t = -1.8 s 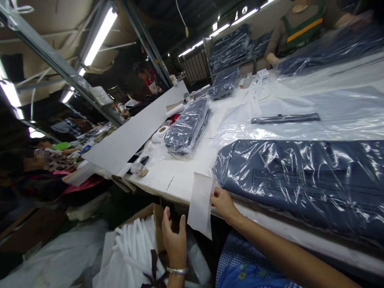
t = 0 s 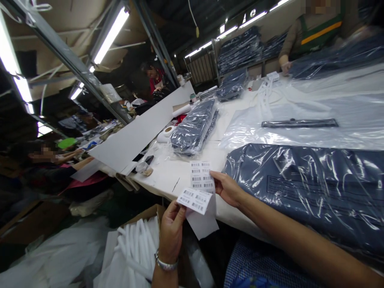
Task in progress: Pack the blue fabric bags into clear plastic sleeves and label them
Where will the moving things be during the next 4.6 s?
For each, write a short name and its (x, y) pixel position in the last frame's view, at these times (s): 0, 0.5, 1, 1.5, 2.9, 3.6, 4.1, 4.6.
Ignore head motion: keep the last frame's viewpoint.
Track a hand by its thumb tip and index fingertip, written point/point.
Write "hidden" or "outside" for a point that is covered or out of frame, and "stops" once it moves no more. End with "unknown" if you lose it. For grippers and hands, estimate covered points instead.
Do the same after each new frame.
strip of barcode labels: (199, 190) (200, 188) (199, 190) (200, 199) (205, 199) (204, 195) stops
left hand: (184, 206)/(186, 197) (183, 220)/(185, 216) (182, 232)/(184, 230) (190, 242)/(186, 231) (205, 239)/(203, 224) (203, 229)/(184, 213) (209, 238)/(205, 220) (212, 238)/(207, 221)
right hand: (210, 173)/(205, 174) (215, 142)/(213, 144) unknown

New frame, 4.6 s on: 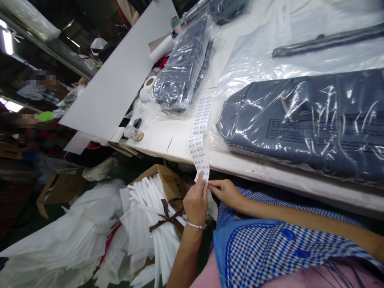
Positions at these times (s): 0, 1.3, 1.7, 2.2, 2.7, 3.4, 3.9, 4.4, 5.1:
strip of barcode labels: (197, 147) (198, 147) (198, 147) (200, 145) (201, 134) (203, 119) stops
small barcode sticker: hidden hidden hidden (194, 178) (181, 176) (244, 167) (300, 154) (337, 137) (349, 101)
left hand: (207, 185)/(202, 172) (203, 183)/(197, 169) (204, 183)/(202, 171) (196, 180)/(188, 173) (177, 177)/(170, 171) (237, 173)/(240, 166) (281, 159)/(276, 137) (335, 133)/(308, 111) (341, 94)/(358, 77)
right hand: (208, 186)/(201, 185) (204, 172)/(205, 177) (205, 171)/(205, 176) (204, 167)/(205, 174) unknown

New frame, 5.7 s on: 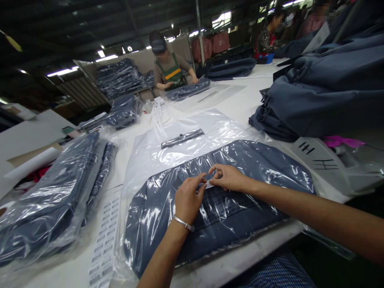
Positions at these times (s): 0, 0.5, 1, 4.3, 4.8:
blue fabric bag with tags: hidden hidden hidden outside (377, 38)
left hand: (204, 185)/(207, 174) (205, 189)/(207, 177) (216, 199)/(214, 184) unknown
right hand: (212, 183)/(210, 176) (213, 183)/(208, 176) (225, 197)/(217, 192) outside outside

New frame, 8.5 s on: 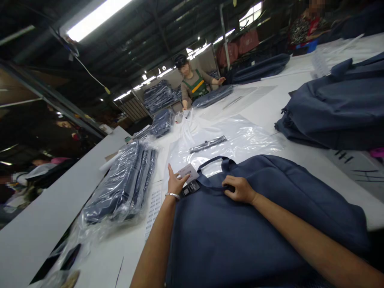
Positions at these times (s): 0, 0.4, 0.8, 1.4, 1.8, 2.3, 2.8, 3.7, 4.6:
blue fabric bag with tags: (258, 224) (258, 224) (258, 224) (258, 224) (258, 224) (258, 224) (258, 224) (258, 224) (238, 226)
left hand: (189, 174)/(171, 161) (187, 213)/(196, 203) (194, 194)/(185, 179) (187, 175)/(183, 169) (180, 203)/(187, 199) (195, 205)/(198, 198) (193, 191)/(177, 175) (207, 209)/(209, 199) (209, 214)/(211, 202)
right hand: (227, 190)/(224, 187) (225, 175)/(224, 177) (226, 178)/(223, 178) (226, 178)/(223, 179) (226, 178)/(222, 178) (225, 178)/(222, 179) (226, 179)/(222, 179) (232, 192)/(223, 188) (284, 264)/outside

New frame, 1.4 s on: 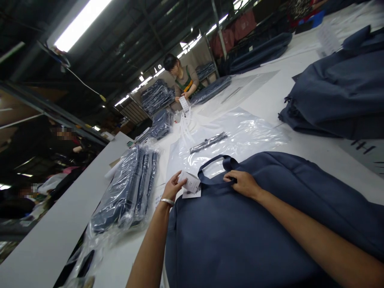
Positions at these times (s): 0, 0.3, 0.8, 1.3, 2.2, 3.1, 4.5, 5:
blue fabric bag with tags: (261, 224) (261, 224) (261, 224) (261, 224) (261, 224) (245, 226) (187, 91) (251, 203)
left hand: (187, 180)/(183, 173) (181, 210)/(188, 206) (197, 211)/(199, 203) (195, 195)/(178, 180) (210, 213)/(212, 203) (212, 219)/(213, 205) (251, 206)/(253, 184) unknown
right hand: (228, 180)/(225, 181) (227, 180)/(224, 180) (227, 180)/(224, 181) (228, 181)/(224, 181) (234, 196)/(225, 192) (296, 278)/outside unknown

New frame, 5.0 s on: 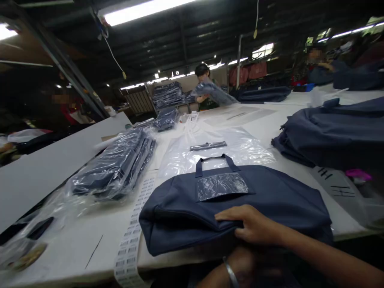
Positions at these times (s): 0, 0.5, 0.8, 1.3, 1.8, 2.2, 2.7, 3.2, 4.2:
blue fabric bag with tags: (234, 206) (242, 220) stops
right hand: (241, 232)/(216, 219) (236, 204)/(229, 197) (227, 151)/(230, 146) (228, 205)/(222, 203) unknown

